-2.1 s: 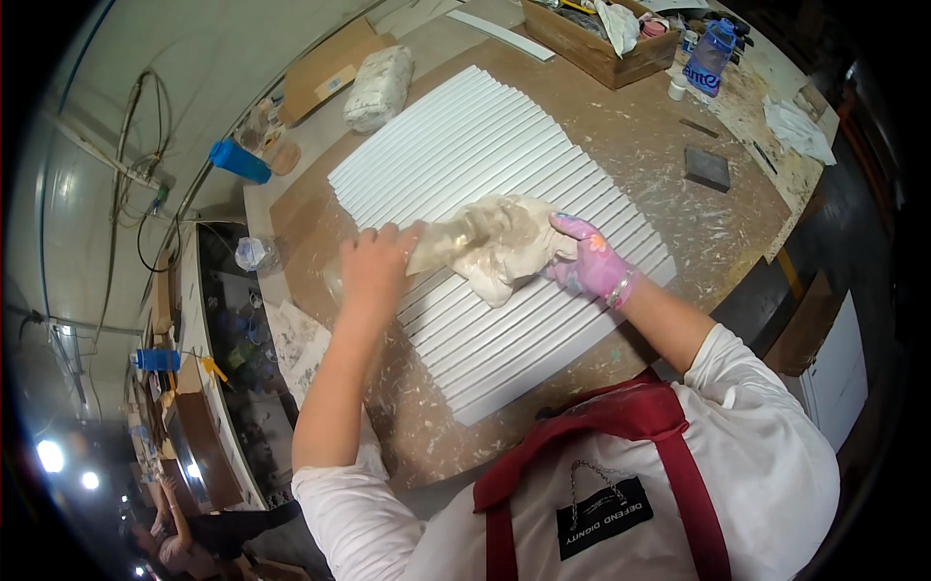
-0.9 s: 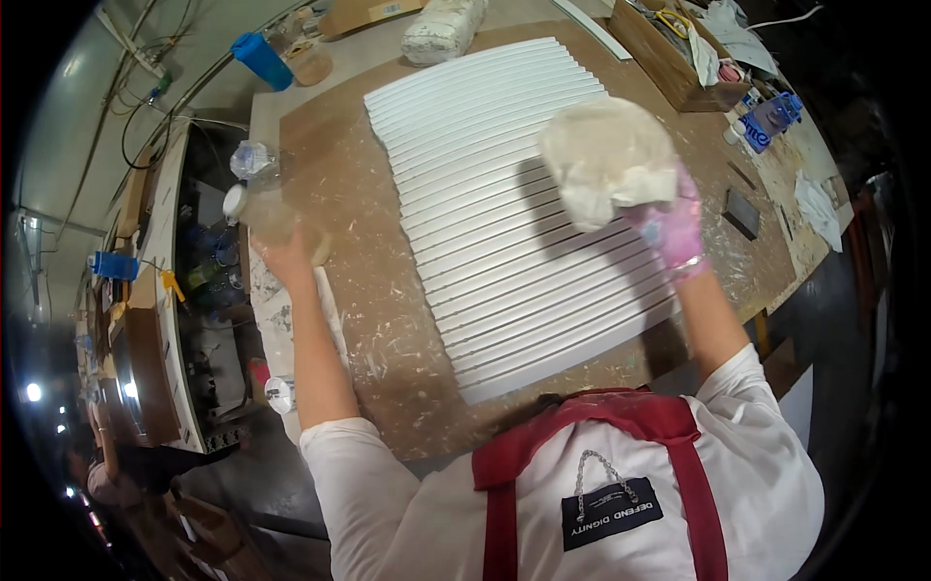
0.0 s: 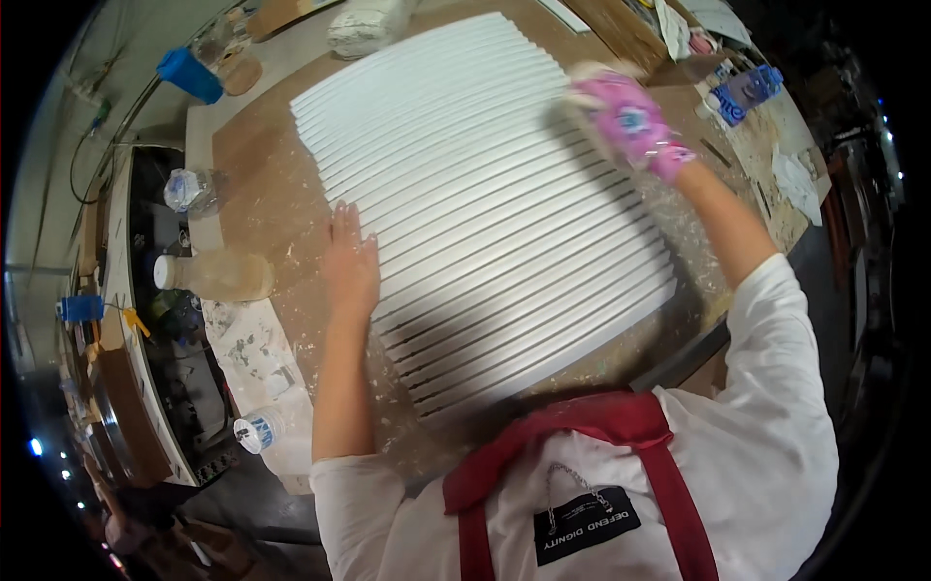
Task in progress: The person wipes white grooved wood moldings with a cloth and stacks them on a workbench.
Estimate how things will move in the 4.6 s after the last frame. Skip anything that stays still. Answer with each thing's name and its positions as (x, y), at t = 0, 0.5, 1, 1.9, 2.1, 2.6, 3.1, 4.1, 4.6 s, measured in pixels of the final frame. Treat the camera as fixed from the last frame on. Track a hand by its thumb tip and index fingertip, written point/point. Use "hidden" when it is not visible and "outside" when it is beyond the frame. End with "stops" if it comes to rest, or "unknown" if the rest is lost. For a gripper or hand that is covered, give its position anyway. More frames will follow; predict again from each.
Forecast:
off-white wiping cloth: (599, 99) (643, 117) (579, 100) (330, 172) (342, 154) (324, 141) (332, 64) (497, 11) (364, 86)
left hand: (369, 240)/(352, 210) (368, 240)/(352, 209) (365, 242)/(348, 210) (282, 195)/(313, 174) (266, 198)/(284, 178) (290, 138)/(297, 128) (329, 97)/(317, 88) (363, 74)/(346, 53) (365, 119)/(350, 99)
right hand: (565, 112)/(556, 107) (615, 97)/(609, 97) (559, 132)/(543, 111) (365, 222)/(339, 210) (378, 157)/(363, 154) (374, 169)/(359, 161) (355, 72)/(343, 66) (490, 18)/(488, 9) (513, 95)/(512, 64)

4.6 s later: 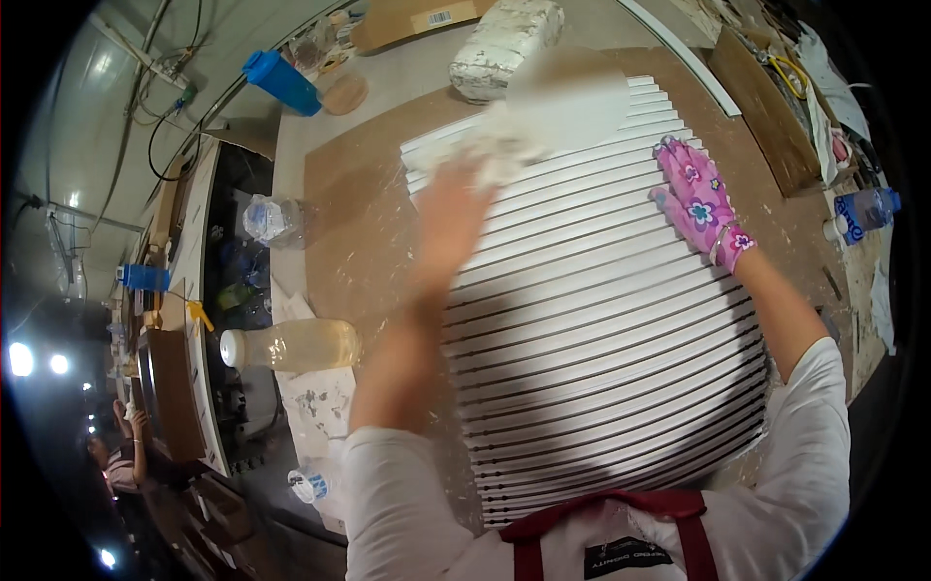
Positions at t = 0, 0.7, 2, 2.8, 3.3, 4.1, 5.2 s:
off-white wiping cloth: (487, 148) (395, 199) (444, 414) (607, 359) (617, 389) (787, 330) (492, 425)
left hand: (486, 190)/(468, 159) (427, 227)/(415, 214) (412, 414)/(418, 385) (497, 382)/(481, 343) (557, 508)/(559, 453) (569, 497)/(570, 448) (487, 447)/(476, 416)
right hand: (656, 191)/(658, 150) (649, 187)/(654, 148) (671, 312)/(669, 256) (615, 378)/(599, 360) (634, 398)/(625, 371) (780, 353)/(773, 344) (685, 469)/(721, 409)

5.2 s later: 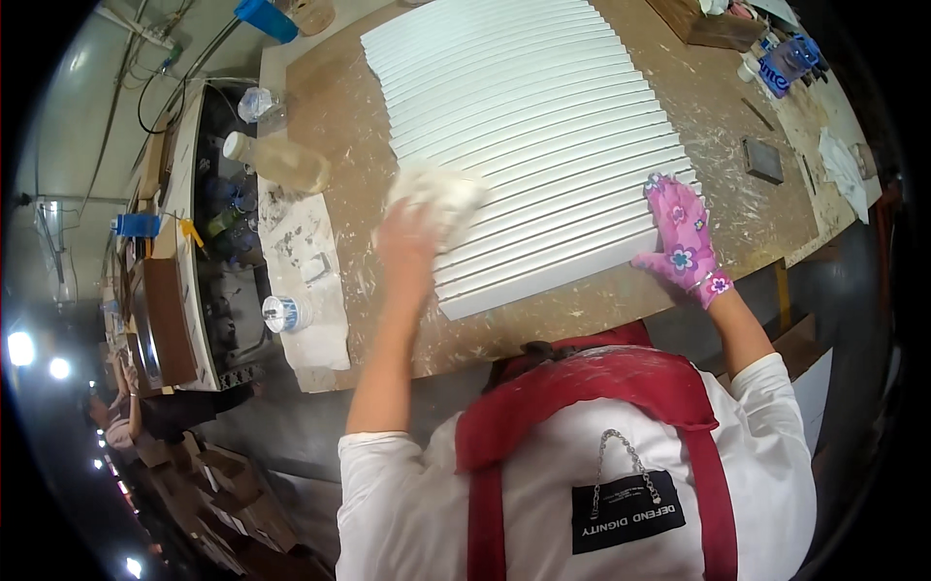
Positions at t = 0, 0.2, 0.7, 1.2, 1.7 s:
off-white wiping cloth: (436, 203) (468, 109) (409, 158) (389, 289) (727, 75)
left hand: (434, 225)/(422, 197) (466, 142)/(448, 120) (428, 200)/(414, 183) (406, 313)/(386, 290) (533, 280)/(494, 246)
right hand: (638, 259)/(652, 187) (626, 253)/(633, 176) (614, 256)/(617, 174) (612, 247)/(610, 173) (730, 61)/(728, 38)

